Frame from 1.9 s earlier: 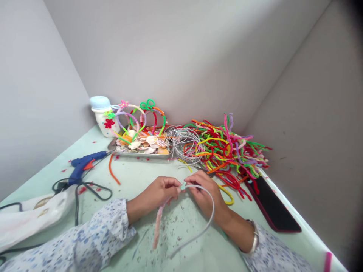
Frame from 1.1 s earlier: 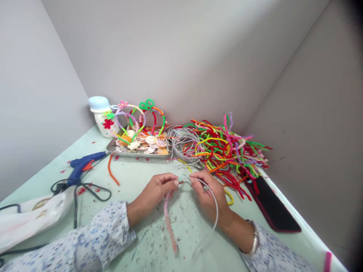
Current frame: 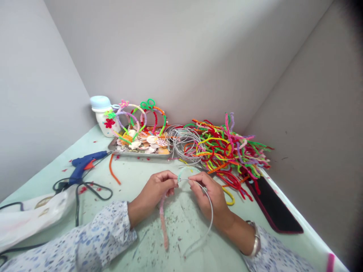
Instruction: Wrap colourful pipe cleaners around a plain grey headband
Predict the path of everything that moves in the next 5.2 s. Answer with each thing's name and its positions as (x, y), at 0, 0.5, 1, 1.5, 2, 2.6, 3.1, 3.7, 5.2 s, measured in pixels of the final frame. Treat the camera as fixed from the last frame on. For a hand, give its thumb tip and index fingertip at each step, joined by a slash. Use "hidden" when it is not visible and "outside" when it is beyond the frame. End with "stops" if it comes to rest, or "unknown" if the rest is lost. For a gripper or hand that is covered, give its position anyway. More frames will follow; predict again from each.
mint green pipe cleaner: (185, 168) (186, 167) (185, 171) (187, 172) (192, 172) (192, 175) (196, 175) (205, 177) (206, 198)

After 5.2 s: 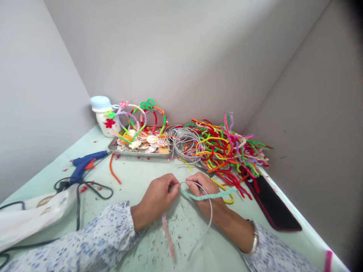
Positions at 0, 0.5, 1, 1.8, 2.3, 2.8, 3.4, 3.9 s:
mint green pipe cleaner: (205, 196) (207, 202) (205, 205) (206, 209) (203, 217) (200, 216) (188, 213) (185, 196)

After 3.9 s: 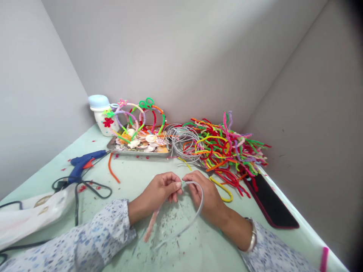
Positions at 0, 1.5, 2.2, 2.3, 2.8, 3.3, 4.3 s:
mint green pipe cleaner: (184, 195) (182, 181) (182, 176) (182, 177) (182, 178) (185, 178) (203, 188)
left hand: (183, 184)/(182, 187) (180, 182)/(180, 184) (181, 182)/(180, 179) (181, 182)/(180, 178) (179, 183)/(179, 182) (179, 186)/(179, 184) (179, 187)/(180, 187)
right hand: (190, 183)/(183, 181) (192, 183)/(189, 179) (193, 178)/(188, 178) (193, 179)/(188, 178) (192, 180)/(186, 182) (190, 182)/(182, 180) (190, 186)/(181, 189)

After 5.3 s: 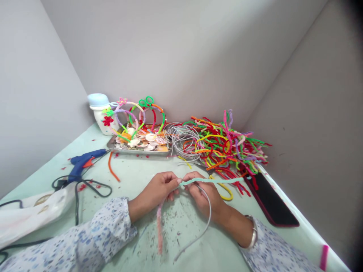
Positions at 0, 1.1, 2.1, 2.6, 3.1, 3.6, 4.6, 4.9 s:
mint green pipe cleaner: (211, 181) (207, 196) (208, 202) (204, 207) (196, 209) (197, 211) (199, 215) (197, 213)
left hand: (182, 180)/(179, 188) (182, 182)/(180, 188) (181, 185)/(181, 189) (178, 187)/(180, 188) (178, 188)/(179, 189) (178, 188)/(177, 190) (182, 182)/(179, 185) (182, 180)/(178, 184)

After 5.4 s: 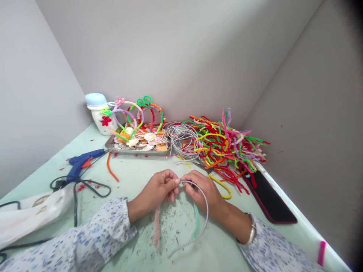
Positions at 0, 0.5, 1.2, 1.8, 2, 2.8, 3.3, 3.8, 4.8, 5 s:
grey headband partly wrapped in pink: (185, 181) (186, 183) (184, 172) (184, 181) (184, 183) (185, 182) (184, 182) (183, 181) (181, 183) (180, 182)
mint green pipe cleaner: (196, 212) (185, 189) (183, 169) (181, 180) (183, 175) (206, 164) (206, 164) (209, 170) (191, 209) (189, 212)
left hand: (183, 180)/(179, 184) (182, 181)/(179, 186) (176, 171)/(173, 175) (180, 178)/(176, 180) (182, 181)/(177, 184) (180, 180)/(181, 186) (180, 180)/(183, 186) (179, 178)/(181, 184) (179, 177)/(178, 184) (178, 176)/(176, 183)
right hand: (187, 184)/(181, 184) (187, 185)/(180, 185) (198, 172)/(194, 171) (189, 170)/(181, 182) (185, 175)/(183, 184) (188, 174)/(190, 183) (187, 175)/(188, 182) (185, 179)/(187, 187) (186, 189)/(177, 188) (186, 189)/(176, 187)

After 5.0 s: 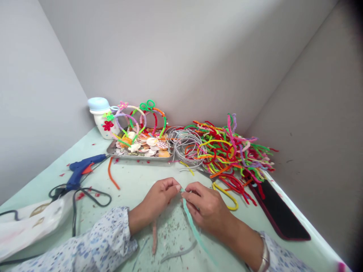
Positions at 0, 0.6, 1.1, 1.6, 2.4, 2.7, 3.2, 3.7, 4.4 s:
grey headband partly wrapped in pink: (184, 193) (187, 192) (187, 194) (187, 194) (191, 179) (187, 188) stops
mint green pipe cleaner: (193, 227) (192, 227) (191, 229) (191, 230) (197, 212) (195, 221) (194, 225) (194, 225) (189, 227)
left hand: (182, 186)/(179, 194) (184, 189)/(182, 193) (184, 195)/(183, 197) (183, 196)/(183, 197) (176, 180)/(178, 187) (181, 184)/(180, 190) (182, 187)/(180, 194) (184, 195)/(182, 194) (182, 189)/(180, 192)
right hand: (190, 200)/(180, 197) (190, 194)/(189, 193) (190, 197)/(188, 197) (189, 196)/(188, 197) (197, 181)/(193, 180) (191, 189)/(186, 189) (187, 194)/(185, 193) (189, 193)/(186, 194) (185, 194)/(184, 195)

